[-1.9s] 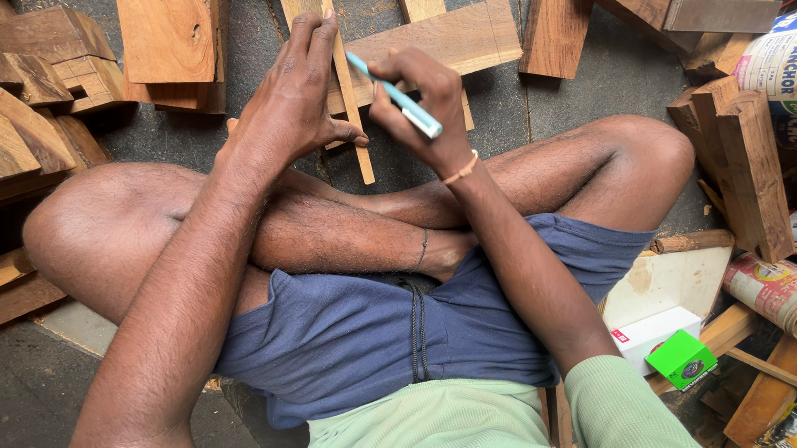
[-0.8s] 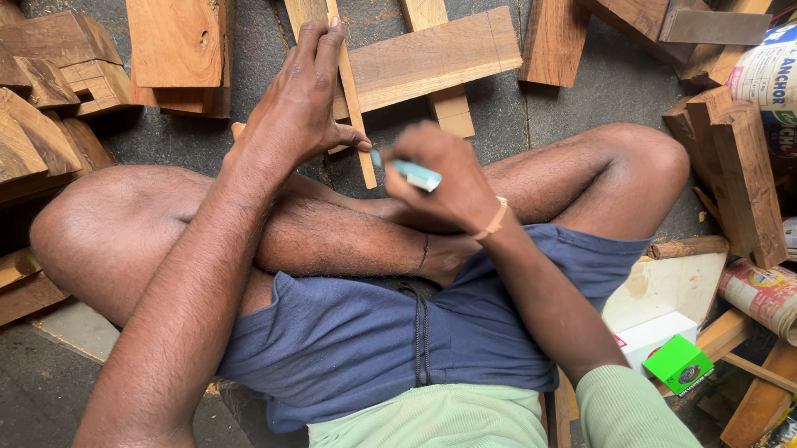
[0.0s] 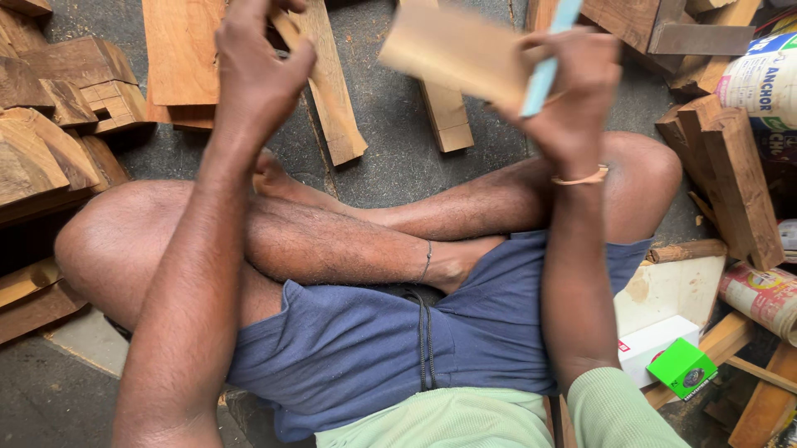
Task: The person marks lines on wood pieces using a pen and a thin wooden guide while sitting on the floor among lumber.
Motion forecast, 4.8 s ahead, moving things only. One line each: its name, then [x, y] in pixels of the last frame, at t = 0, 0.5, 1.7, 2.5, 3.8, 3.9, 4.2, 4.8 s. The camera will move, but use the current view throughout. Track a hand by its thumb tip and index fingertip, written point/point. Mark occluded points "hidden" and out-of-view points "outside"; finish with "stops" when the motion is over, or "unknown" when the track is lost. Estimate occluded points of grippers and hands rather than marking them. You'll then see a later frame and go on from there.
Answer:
light blue pen: [549, 56] hidden [503, 23] [419, 76] hidden hidden hidden [490, 45]
thin wooden guide strip: [286, 27] [317, 81] [311, 88] [290, 95] [283, 82] [285, 86] [284, 93] [283, 31]
reddish brown angled wood block: [540, 15] [540, 15] [560, 51] [371, 84] [394, 48] [392, 47] stops
left hand: [312, 45]/[301, 13] [323, 77]/[330, 41] [318, 72]/[324, 35] [281, 67]/[286, 18] [304, 41]/[281, 12] [305, 43]/[284, 18] [309, 56]/[287, 48] [315, 104]/[298, 38]
right hand: [491, 104]/[530, 49] [560, 17]/outside [633, 75]/[529, 48] [443, 126]/[433, 70] [499, 16]/[496, 20] [500, 17]/[500, 13] [526, 13]/[516, 10] [477, 25]/[482, 3]

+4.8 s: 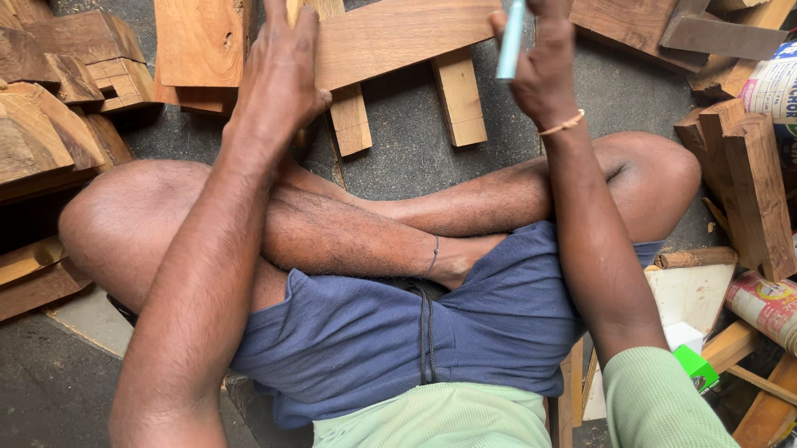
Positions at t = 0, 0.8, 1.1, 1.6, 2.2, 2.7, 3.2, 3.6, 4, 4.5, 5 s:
light blue pen: [512, 37] [471, 109] [433, 97] [428, 106] [425, 108] [424, 110] [568, 68] [548, 117] [541, 124] stops
thin wooden guide strip: [293, 12] [320, 139] [326, 141] [323, 145] [322, 145] [321, 146] [286, 135] stops
reddish brown angled wood block: [401, 35] [419, 82] [427, 83] [430, 87] [429, 84] [429, 84] [392, 85] stops
left hand: [324, 92]/[308, 21] [350, 116]/[343, 46] [349, 121]/[347, 45] [345, 113]/[349, 46] [346, 112]/[345, 45] [345, 111]/[344, 45] [313, 100]/[319, 41] [304, 105]/[307, 37] [303, 105]/[306, 36] [297, 105]/[300, 35] [297, 105]/[297, 40]
right hand: [499, 15]/outside [426, 91]/[420, 92] [387, 110]/[385, 99] [375, 117]/[378, 110] [378, 119]/[383, 113] [376, 117]/[382, 113] [488, 87]/[487, 80] [489, 122]/[492, 117] [484, 127]/[488, 123] stops

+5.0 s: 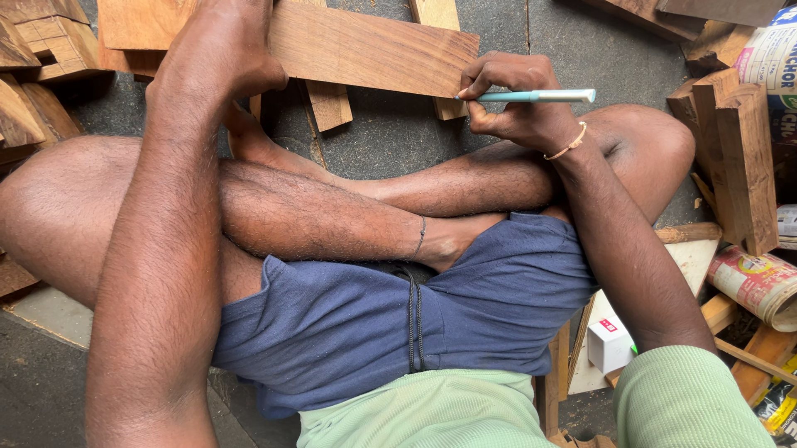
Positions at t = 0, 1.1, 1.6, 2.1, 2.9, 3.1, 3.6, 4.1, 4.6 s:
light blue pen: [527, 96] [537, 86] [532, 87] [528, 87] [529, 85] [529, 85] [456, 61] [382, 73] [365, 81]
reddish brown angled wood block: [371, 51] [369, 63] [370, 62] [368, 62] [370, 61] [371, 60] [365, 60] [385, 65] [383, 66]
left hand: [268, 77]/[265, 3] [258, 73]/outside [260, 69]/outside [260, 71]/[270, 3] [264, 75]/[271, 5] [265, 74]/[274, 2] [266, 71]/[278, 4] [276, 73]/[284, 7] [282, 74]/[288, 7]
right hand: [467, 105]/[474, 98] [474, 53]/[483, 58] [471, 58]/[483, 61] [468, 56]/[480, 59] [470, 56]/[483, 59] [472, 56]/[484, 56] [399, 41]/[405, 31] [326, 45]/[336, 43] [311, 47]/[322, 48]

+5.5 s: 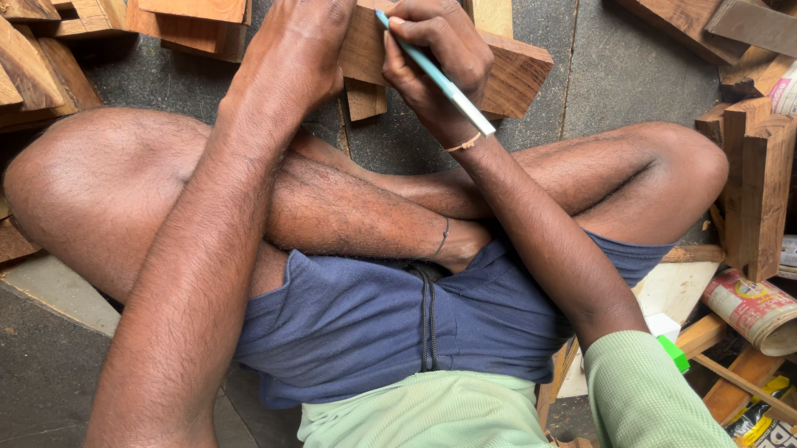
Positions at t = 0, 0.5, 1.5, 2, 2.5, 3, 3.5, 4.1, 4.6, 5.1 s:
light blue pen: [435, 73] [458, 68] [467, 76] [464, 68] [461, 59] [434, 61] [468, 28] [462, 23] [460, 29] [451, 31]
thin wooden guide strip: hidden hidden [360, 46] [361, 42] [373, 51] [379, 55] stops
reddish brown angled wood block: [446, 60] [449, 63] [441, 29] [438, 17] [434, 4] [438, 7] [429, 18] stops
left hand: [344, 64]/outside [349, 67]/outside [371, 27]/[348, 11] [370, 31]/outside [362, 37]/outside [378, 64]/outside [375, 77]/outside [378, 78]/outside [375, 77]/outside [370, 80]/outside
right hand: [387, 28]/[399, 29] [404, 28]/[416, 22] [434, 66]/[423, 18] unknown

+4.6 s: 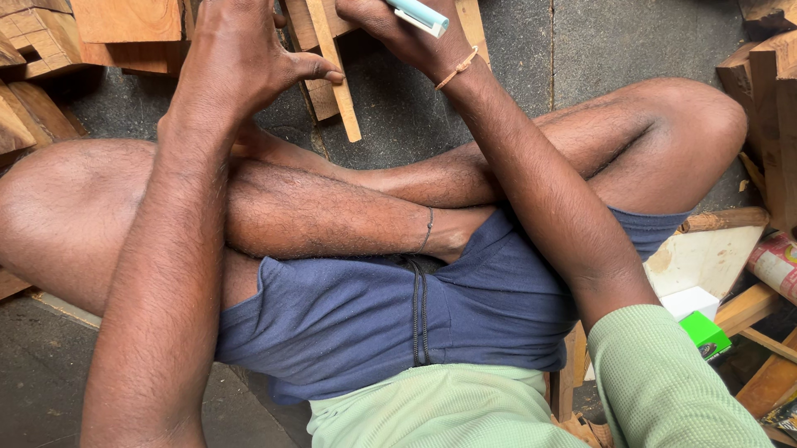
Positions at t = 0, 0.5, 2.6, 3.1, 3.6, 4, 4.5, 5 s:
light blue pen: [413, 11] [405, 15] [456, 54] [495, 14] outside outside outside outside
thin wooden guide strip: [331, 56] [334, 57] [334, 53] [388, 39] [441, 25] [440, 6] outside outside
reddish brown angled wood block: [349, 15] [349, 15] [349, 15] [349, 15] [340, 8] outside stops
right hand: [357, 12]/[343, 7] [349, 19]/[338, 9] [418, 65]/[411, 54] [449, 25]/outside outside outside outside outside

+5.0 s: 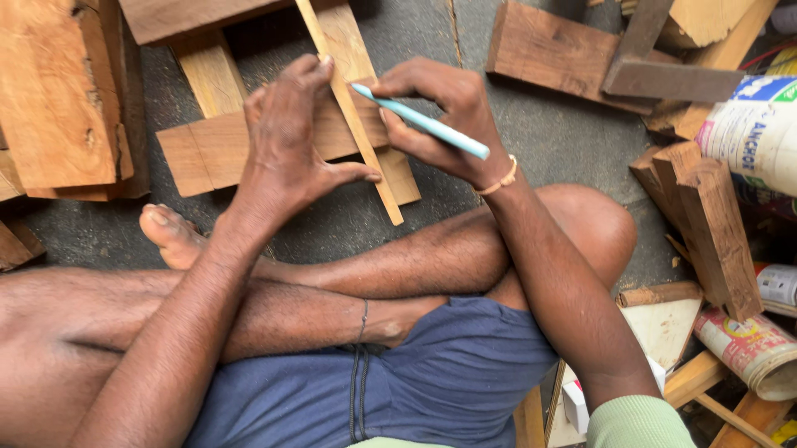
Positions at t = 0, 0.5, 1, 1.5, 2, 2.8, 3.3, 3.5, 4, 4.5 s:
light blue pen: [420, 121] [427, 102] [418, 124] [418, 126] [414, 128] [411, 132] stops
thin wooden guide strip: [350, 109] [345, 100] [345, 101] [353, 114] [360, 126] [359, 133] stops
left hand: [377, 193]/[327, 67] [380, 183]/[326, 92] [381, 192]/[329, 78] [386, 197]/[334, 74] [381, 195]/[336, 75] [376, 198]/[333, 79] stops
right hand: [387, 111]/[384, 89] [387, 92]/[379, 69] [377, 110]/[373, 89] [374, 111]/[376, 93] [369, 116]/[371, 97] [365, 122]/[367, 101] [363, 124]/[365, 104] [366, 115]/[365, 99] [365, 118]/[365, 103] [362, 124]/[367, 103]

